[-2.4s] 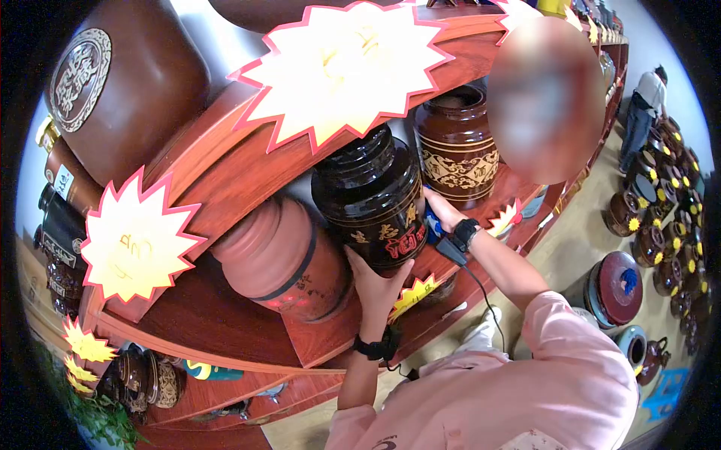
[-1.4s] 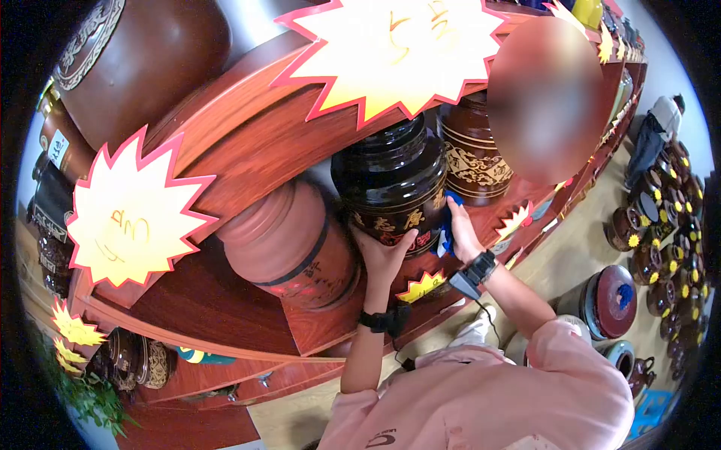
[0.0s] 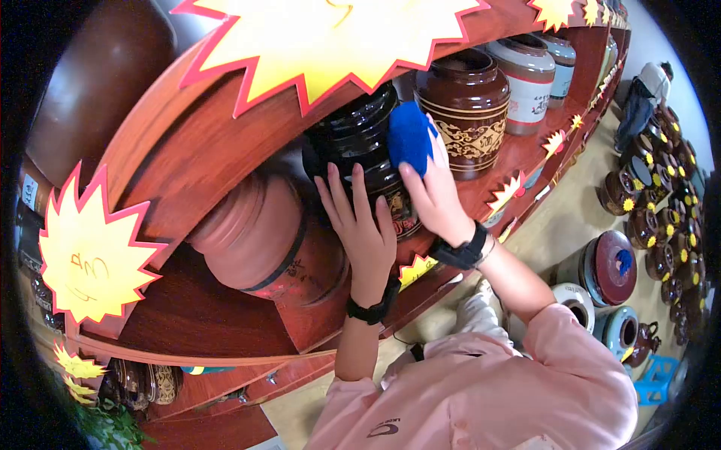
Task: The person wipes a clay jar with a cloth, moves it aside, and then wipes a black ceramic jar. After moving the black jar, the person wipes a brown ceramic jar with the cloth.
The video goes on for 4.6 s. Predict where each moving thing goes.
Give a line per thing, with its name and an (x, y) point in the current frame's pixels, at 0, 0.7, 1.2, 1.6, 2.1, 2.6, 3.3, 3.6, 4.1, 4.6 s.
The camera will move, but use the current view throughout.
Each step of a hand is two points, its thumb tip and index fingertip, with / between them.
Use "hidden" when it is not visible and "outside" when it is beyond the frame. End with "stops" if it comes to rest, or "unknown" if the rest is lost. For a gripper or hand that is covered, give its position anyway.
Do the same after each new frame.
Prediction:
black glazed ceramic jar: (363, 163) (375, 170) (375, 170) (374, 166) (372, 164) (377, 163) (372, 170) (379, 160) stops
blue cloth: (410, 137) (443, 199) (443, 200) (442, 199) (436, 197) (436, 189) (396, 101) (428, 115) (459, 215) (518, 113)
left hand: (378, 198)/(357, 165) (384, 196)/(359, 165) (384, 194)/(360, 165) (386, 193)/(356, 165) (387, 194)/(355, 165) (386, 190)/(356, 162) (384, 188)/(354, 157) (391, 183)/(355, 155) stops
right hand: (401, 167)/(405, 133) (444, 176)/(431, 180) (444, 178)/(433, 181) (444, 181)/(432, 181) (436, 193)/(432, 189) (436, 194)/(435, 195) (393, 123)/(396, 102) (430, 120)/(416, 116) (459, 195)/(450, 200) (514, 117)/(515, 110)

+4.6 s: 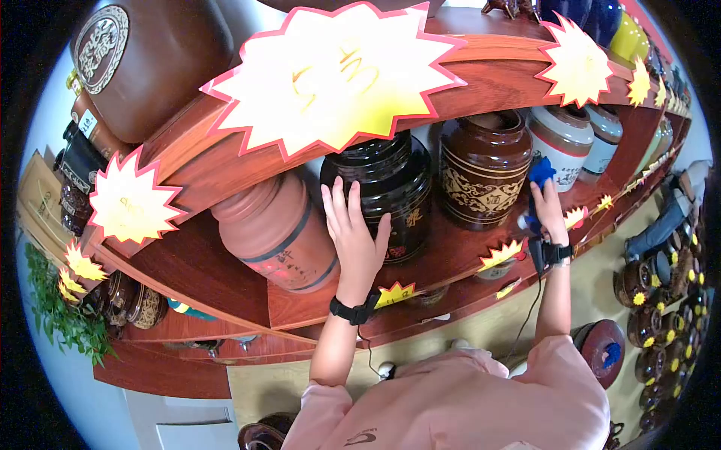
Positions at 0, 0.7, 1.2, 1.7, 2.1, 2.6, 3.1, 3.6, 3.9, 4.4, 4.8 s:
blue cloth: (540, 180) (529, 209) (529, 209) (529, 209) (529, 209) (529, 209) (526, 200) (529, 200) (546, 218) (360, 187) (337, 228)
left hand: (381, 215)/(355, 182) (382, 227)/(345, 195) (407, 247)/(341, 225) (357, 214)/(336, 201) (409, 244)/(345, 219) (392, 253)/(343, 225) (388, 273)/(359, 248) (384, 277)/(361, 254) stops
right hand: (533, 183)/(537, 176) (442, 181)/(429, 176) (436, 165)/(415, 167) (447, 205)/(441, 189) (436, 217)/(439, 199) (479, 229)/(484, 212) (513, 217)/(517, 191) (532, 208)/(534, 190) (550, 227)/(567, 209) (375, 212)/(351, 193) (365, 247)/(347, 235)

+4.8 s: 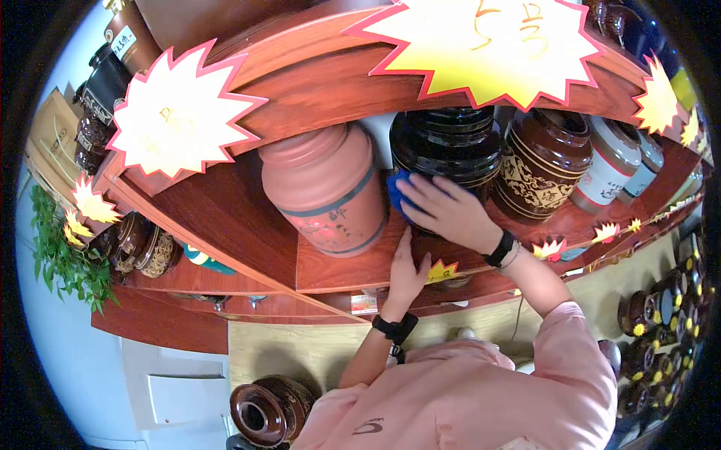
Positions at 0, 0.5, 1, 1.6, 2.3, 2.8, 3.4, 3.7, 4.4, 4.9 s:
blue cloth: (401, 193) (408, 229) (458, 197) (481, 147) (470, 201) (467, 206) (438, 244) (489, 170) (499, 190) (494, 176)
left hand: (425, 252)/(408, 227) (398, 244)/(390, 229) (405, 239)/(400, 223) (427, 176)/(415, 142) (427, 177)/(417, 140) (421, 177)/(417, 140) unknown
right hand: (426, 218)/(410, 203) (437, 242)/(418, 233) (458, 223)/(448, 210) (485, 175)/(494, 136) (450, 220)/(468, 191) (467, 225)/(462, 196) (444, 259)/(435, 235) (469, 198)/(480, 158) (489, 194)/(491, 186) (468, 199)/(499, 158)

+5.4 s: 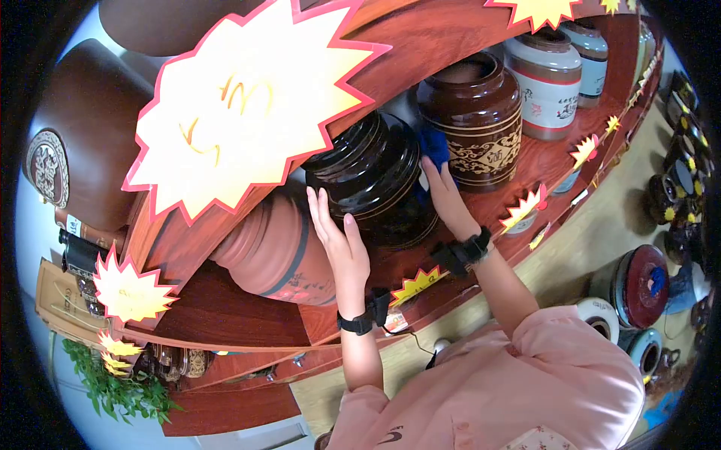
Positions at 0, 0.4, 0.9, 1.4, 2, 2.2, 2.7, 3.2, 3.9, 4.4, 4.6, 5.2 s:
black glazed ceramic jar: (375, 180) (380, 178) (383, 174) (387, 176) (389, 175) (384, 179) (376, 185) stops
blue cloth: (434, 150) (447, 202) (513, 199) (538, 143) (533, 156) stops
left hand: (346, 216)/(320, 189) (346, 216)/(320, 190) (346, 216)/(320, 189) (346, 217)/(319, 188) (346, 218)/(319, 189) (348, 216)/(320, 192) (394, 228)/(338, 224) (405, 235)/(347, 229) (372, 233)/(339, 221) (440, 242)/(372, 237) (439, 244)/(368, 239) (407, 252)/(350, 232)
right hand: (422, 161)/(422, 147) (441, 217)/(446, 193) (514, 205)/(519, 178) (533, 153)/(544, 129) (473, 191)/(459, 175) (442, 182)/(432, 163) (427, 142)/(417, 146) (429, 146)/(421, 147) (447, 184)/(441, 167) unknown

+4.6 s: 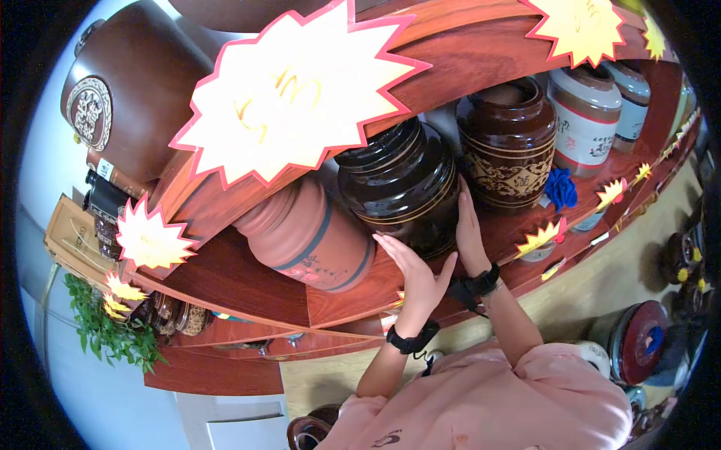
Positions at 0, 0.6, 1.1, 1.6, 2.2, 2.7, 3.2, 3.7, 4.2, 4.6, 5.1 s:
blue cloth: (560, 188) (560, 188) (557, 184) (557, 182) (521, 164) (396, 190) (413, 267) (402, 234) (410, 182) (442, 238) (448, 255)
left hand: (452, 255)/(387, 236) (421, 256)/(371, 227) (402, 262)/(384, 238) (406, 264)/(383, 240) (405, 264)/(383, 240) (404, 264)/(384, 240) (384, 258)/(388, 246) (379, 260)/(389, 250) (382, 259)/(390, 249) (383, 258)/(391, 249) (390, 259)/(392, 249)
right hand: (465, 194)/(461, 177) (476, 226)/(489, 198) (547, 204)/(555, 169) (562, 188)/(564, 172) (524, 181)/(539, 158) (389, 221)/(367, 204) (413, 285)/(402, 273) (424, 253)/(410, 233) (413, 205)/(382, 181) (444, 261)/(427, 246) (453, 278)/(437, 258)

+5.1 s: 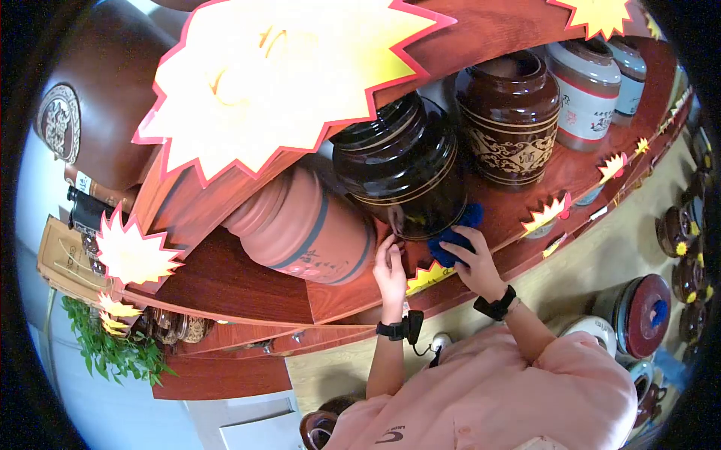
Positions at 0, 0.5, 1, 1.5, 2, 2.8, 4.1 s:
blue cloth: (454, 238) (421, 153) (458, 180) (470, 201) (487, 213) (569, 154) (569, 155)
left hand: (392, 246)/(394, 235) (383, 247)/(393, 235) (390, 246)/(394, 236) (408, 245)/(385, 226) (423, 241)/(387, 229) (421, 241)/(391, 228) (412, 186)/(361, 154)
right hand: (461, 262)/(443, 242) (410, 186)/(393, 139) (443, 197)/(461, 161) (466, 208)/(476, 188) (492, 208)/(489, 199) (578, 160)/(588, 145) (469, 178)/(459, 169)

